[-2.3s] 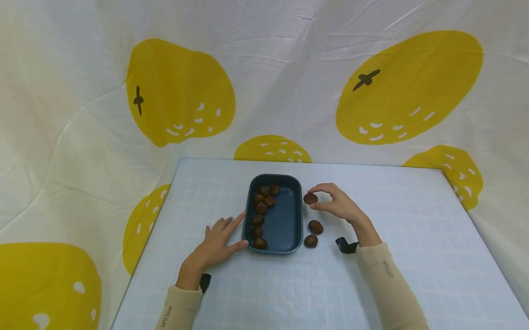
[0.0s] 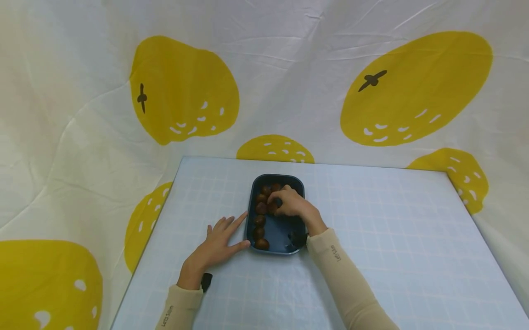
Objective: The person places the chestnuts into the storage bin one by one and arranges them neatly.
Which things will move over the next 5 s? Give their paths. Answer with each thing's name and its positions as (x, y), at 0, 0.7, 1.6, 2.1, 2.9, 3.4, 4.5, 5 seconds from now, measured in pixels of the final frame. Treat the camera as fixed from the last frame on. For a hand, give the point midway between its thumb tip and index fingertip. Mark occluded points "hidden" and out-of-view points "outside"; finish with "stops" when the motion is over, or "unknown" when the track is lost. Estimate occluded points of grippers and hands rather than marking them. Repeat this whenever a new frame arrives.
right hand: (271, 210) (270, 203) (293, 197) (310, 204) (320, 227) stops

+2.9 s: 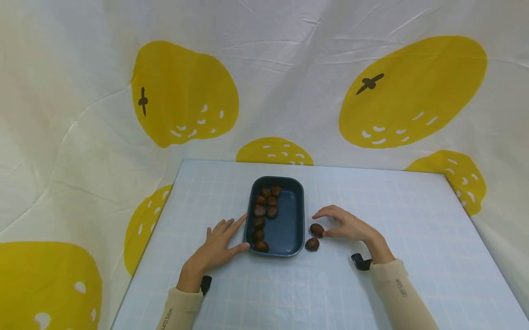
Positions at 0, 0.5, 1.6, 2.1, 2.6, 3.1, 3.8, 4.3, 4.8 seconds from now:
brown chestnut: (317, 230) (317, 230) (317, 230) (317, 228) (318, 219) (308, 212) (279, 199) (267, 203) (265, 213)
right hand: (319, 229) (319, 233) (319, 233) (317, 232) (318, 223) (308, 214) (277, 203) (265, 207) (264, 217)

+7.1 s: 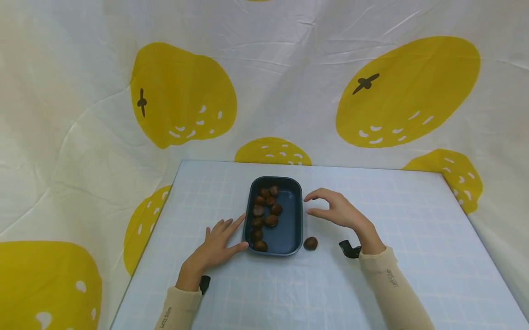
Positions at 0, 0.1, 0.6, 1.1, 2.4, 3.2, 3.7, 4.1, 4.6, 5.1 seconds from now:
brown chestnut: (310, 243) (310, 243) (310, 243) (310, 243) (311, 238) (310, 220) (295, 208) (277, 206) (263, 205) (260, 215)
right hand: (307, 209) (309, 215) (312, 239) (313, 248) (312, 244) (310, 225) (294, 214) (277, 209) (261, 209) (260, 221)

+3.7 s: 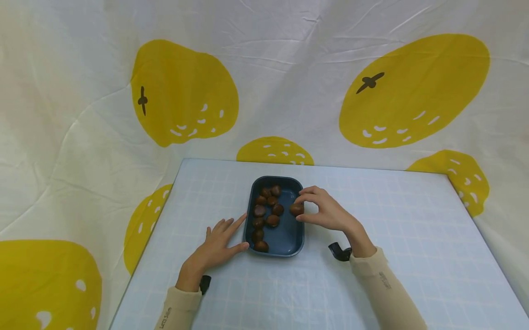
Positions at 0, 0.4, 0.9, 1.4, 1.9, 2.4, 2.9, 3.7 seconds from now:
brown chestnut: (297, 209) (279, 207) (264, 205) (262, 215) (266, 229) (272, 237) stops
right hand: (296, 215) (279, 210) (262, 210) (261, 221) (268, 234) (266, 231) (266, 218) unknown

